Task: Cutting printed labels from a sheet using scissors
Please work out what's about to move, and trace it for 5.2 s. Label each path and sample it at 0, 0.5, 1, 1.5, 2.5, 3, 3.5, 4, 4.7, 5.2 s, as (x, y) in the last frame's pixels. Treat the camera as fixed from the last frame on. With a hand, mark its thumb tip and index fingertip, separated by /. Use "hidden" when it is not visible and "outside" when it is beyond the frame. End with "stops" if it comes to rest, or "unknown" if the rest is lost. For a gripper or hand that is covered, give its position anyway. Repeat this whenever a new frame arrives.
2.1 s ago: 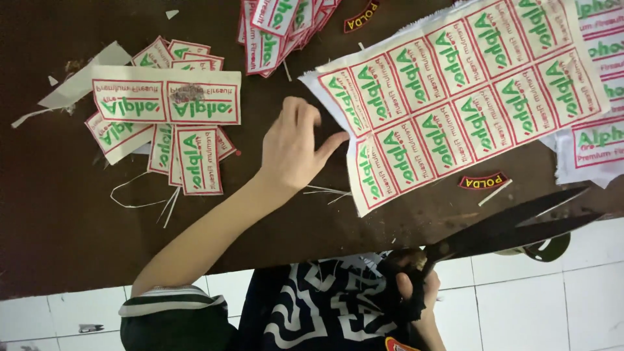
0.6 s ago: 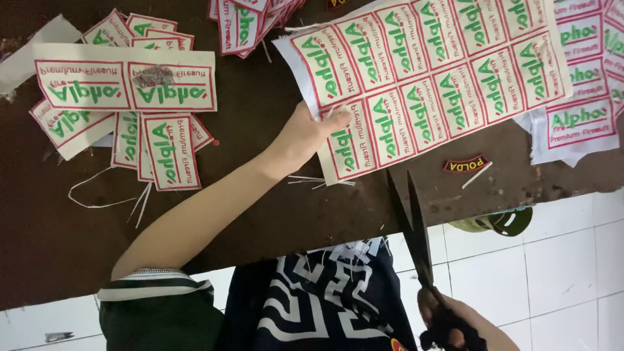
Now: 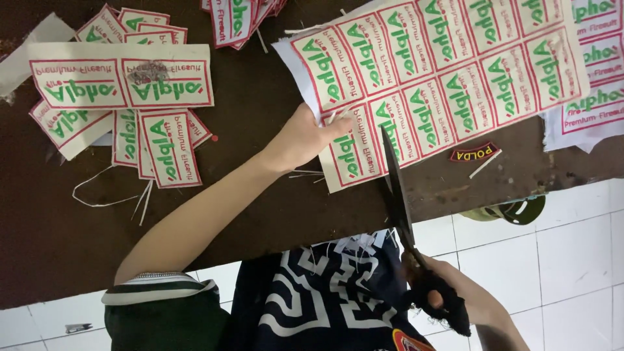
large black scissors: (406, 234) (406, 225) (406, 224) (407, 225) (411, 225) (410, 225) stops
cream sheet of Alpha labels: (441, 88) (445, 83) (447, 85) (447, 85) (449, 80) (452, 82) (449, 90) (451, 88) (456, 101) (454, 101)
left hand: (353, 120)/(358, 101) (355, 124)/(358, 102) (357, 128)/(360, 103) (360, 126)/(364, 103) (367, 127)/(373, 100) (372, 115)/(379, 110) (369, 125)/(372, 95) (371, 125)/(373, 98) (377, 143)/(385, 120) (377, 134)/(386, 112)
right hand: (437, 293)/(407, 286) (433, 287)/(406, 279) (430, 286)/(403, 278) (427, 285)/(414, 280) (419, 281)/(416, 282) (420, 283)/(407, 277) (421, 285)/(407, 281) (420, 276)/(420, 280) (423, 282)/(408, 278) (413, 275)/(404, 278)

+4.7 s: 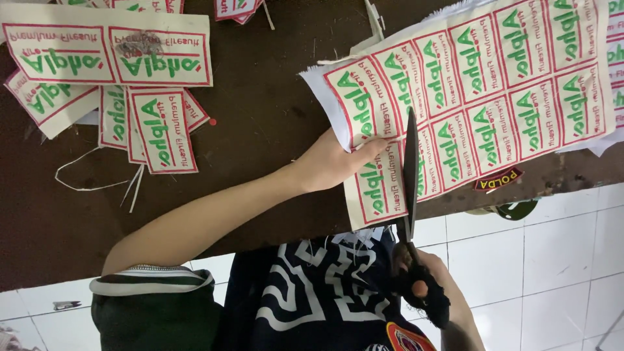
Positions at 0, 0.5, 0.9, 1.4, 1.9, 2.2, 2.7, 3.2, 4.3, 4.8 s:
large black scissors: (409, 224) (406, 222) (407, 221) (408, 218) (406, 216) (405, 212) (404, 207) (402, 207) (402, 194) (403, 192)
left hand: (385, 144)/(393, 120) (387, 136)/(396, 112) (384, 142)/(389, 118) (383, 140)/(389, 117) (383, 128)/(387, 109) (379, 128)/(383, 108) (377, 125)/(383, 101) (374, 105)/(382, 85) (377, 113)/(383, 87) (376, 114)/(385, 91)
right hand: (418, 285)/(400, 278) (408, 278)/(396, 278) (413, 285)/(397, 277) (417, 277)/(402, 281) (423, 281)/(404, 276) (419, 278)/(400, 272) (417, 272)/(401, 272) (411, 270)/(407, 271) (423, 269)/(406, 265) (422, 262)/(404, 262)

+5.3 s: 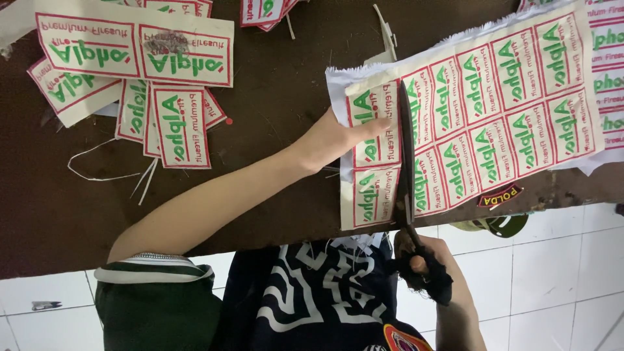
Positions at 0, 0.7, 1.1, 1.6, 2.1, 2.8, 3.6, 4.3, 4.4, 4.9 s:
cream sheet of Alpha labels: (470, 125) (475, 131) (476, 132) (480, 130) (486, 128) (507, 130) (507, 133) stops
two-label strip with frayed white backing: hidden (371, 174) (371, 174) (371, 177) (370, 179) (365, 188) (365, 188) (360, 189) (359, 189) (315, 156)
left hand: (391, 123)/(398, 99) (389, 110)/(388, 117) (389, 111)/(385, 114) (390, 118)/(395, 113) (387, 120)/(390, 115) (391, 142)/(398, 120) (393, 140)/(401, 128) (391, 145)/(391, 122) (391, 146)/(390, 120) (336, 122)/(338, 96)
right hand: (415, 259)/(410, 269) (425, 266)/(405, 266) (431, 270)/(413, 267) (432, 269)/(415, 265) (426, 262)/(419, 262) (440, 266)/(410, 264) (421, 261)/(413, 265) (443, 260)/(408, 256) (427, 258)/(406, 248) (432, 264)/(413, 267)

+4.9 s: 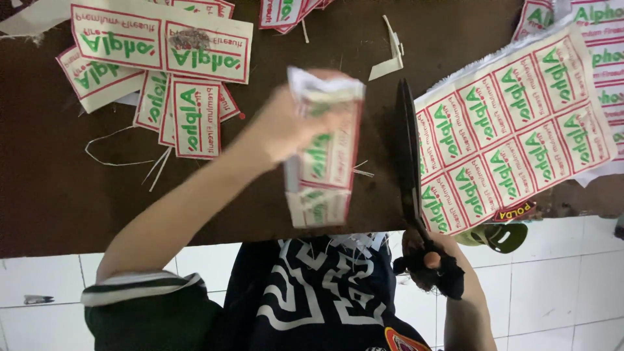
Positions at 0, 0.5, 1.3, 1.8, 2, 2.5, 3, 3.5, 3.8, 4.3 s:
large black scissors: (412, 193) (414, 197) (464, 214) (439, 248) (428, 270) (416, 241) (414, 229) stops
cream sheet of Alpha labels: (511, 137) (511, 137) (512, 132) (477, 98) (479, 88) (475, 100) stops
two-label strip with frayed white backing: (323, 156) (293, 131) (231, 80) stops
right hand: (435, 258)/(415, 265) (428, 265)/(413, 267) (453, 272)/(447, 276) (457, 316)/(424, 301) (456, 331)/(414, 316) (441, 304)/(395, 286) (436, 294)/(395, 280) (433, 292)/(391, 275) stops

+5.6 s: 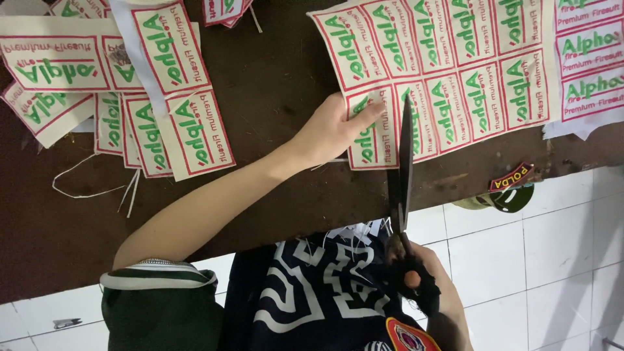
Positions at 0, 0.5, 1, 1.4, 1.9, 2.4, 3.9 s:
large black scissors: (400, 213) (400, 213) (398, 210) (400, 205) (400, 207) (402, 205) (399, 195)
cream sheet of Alpha labels: (439, 74) (444, 87) (444, 86) (444, 87) (452, 83) (461, 95) (450, 97)
left hand: (384, 109)/(376, 125) (389, 122)/(384, 142) (382, 105)/(393, 89) (385, 113)/(396, 92) (386, 107)/(398, 94) (402, 115)/(402, 115) (383, 107)/(392, 93)
right hand: (414, 275)/(389, 266) (412, 274)/(388, 267) (402, 271)/(390, 270) (417, 268)/(391, 266) (407, 258)/(398, 262) (417, 264)/(394, 260) (419, 251)/(393, 249)

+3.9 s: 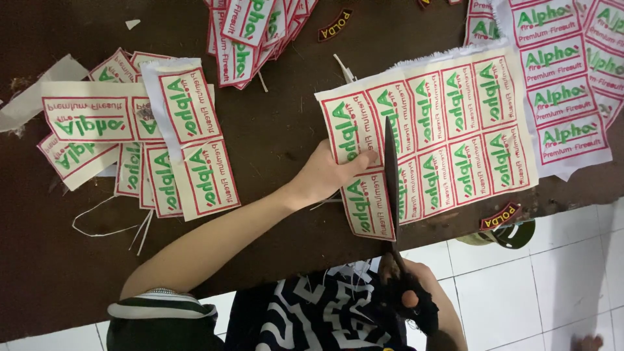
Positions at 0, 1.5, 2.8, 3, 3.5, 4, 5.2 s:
large black scissors: (392, 234) (389, 231) (391, 223) (393, 215) (388, 214) (385, 204) (397, 203)
cream sheet of Alpha labels: (431, 146) (433, 153) (427, 154) (431, 154) (431, 154) (458, 149) (458, 149)
two-label cream strip: hidden (354, 183) (351, 184) (355, 188) (351, 187) (351, 190) (354, 201)
left hand: (372, 155)/(381, 142) (368, 149)/(375, 146) (352, 124)/(347, 146) (355, 128)/(356, 142) (354, 127)/(339, 148) (357, 134)/(371, 122) (365, 147)/(370, 158)
right hand: (411, 289)/(390, 287) (396, 284)/(393, 289) (411, 288)/(396, 288) (412, 286)/(390, 266) (402, 274)/(387, 276) (408, 270)/(390, 273) (409, 269)/(404, 271)

